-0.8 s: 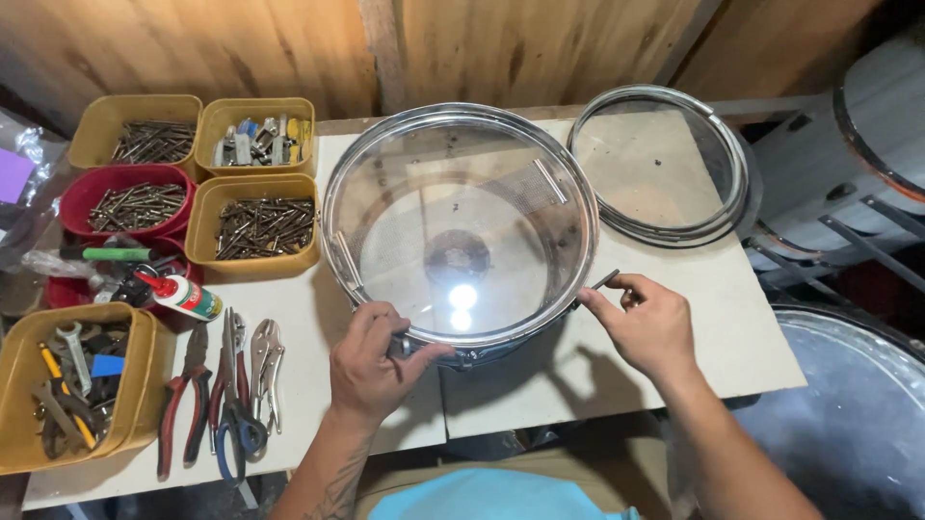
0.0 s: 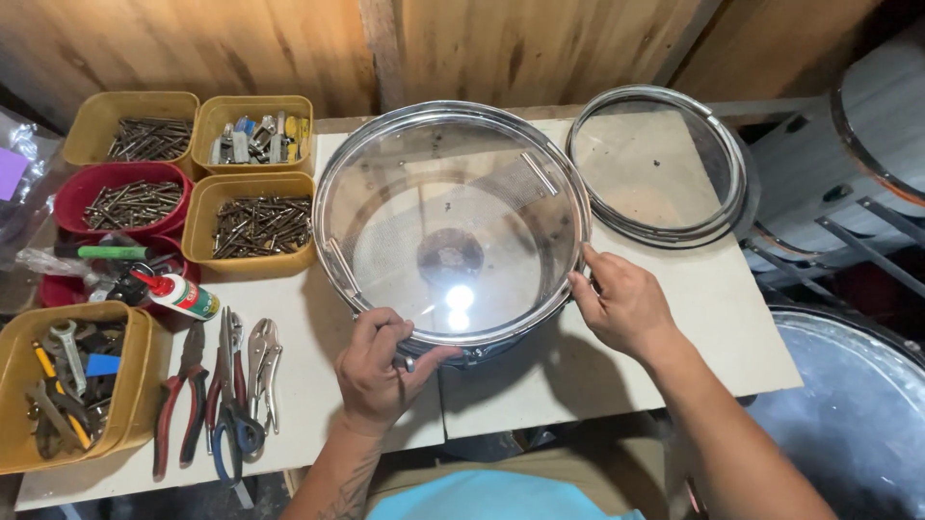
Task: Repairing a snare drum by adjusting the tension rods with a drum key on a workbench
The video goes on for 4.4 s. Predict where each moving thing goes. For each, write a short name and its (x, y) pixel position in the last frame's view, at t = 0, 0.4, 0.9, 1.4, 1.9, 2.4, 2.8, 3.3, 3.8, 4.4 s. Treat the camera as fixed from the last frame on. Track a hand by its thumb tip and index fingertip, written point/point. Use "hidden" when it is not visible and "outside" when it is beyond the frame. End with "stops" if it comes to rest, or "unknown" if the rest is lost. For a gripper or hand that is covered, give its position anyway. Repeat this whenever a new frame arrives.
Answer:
L-shaped metal wrench: (585, 266) (545, 290) (586, 315) (602, 305) (603, 292) (602, 290) (598, 260) (581, 249) (527, 295) (557, 300)
small chrome drum key: (406, 360) (403, 358) (398, 360) (395, 359) (315, 338) (324, 307) (322, 307) (323, 309) (330, 307) (334, 309)
left hand: (452, 346)/(409, 333) (452, 345)/(409, 335) (449, 347)/(407, 333) (448, 347)/(409, 335) (402, 323)/(357, 296) (389, 310)/(326, 279) (387, 310)/(326, 279) (382, 306)/(323, 277) stops
right hand: (572, 275)/(578, 246) (565, 303)/(546, 289) (571, 338)/(569, 323) (613, 323)/(604, 303) (618, 310)/(605, 289) (620, 309)/(616, 295) (610, 257)/(615, 244) (580, 243)/(581, 229) (509, 286)/(517, 273) (525, 298)/(547, 294)

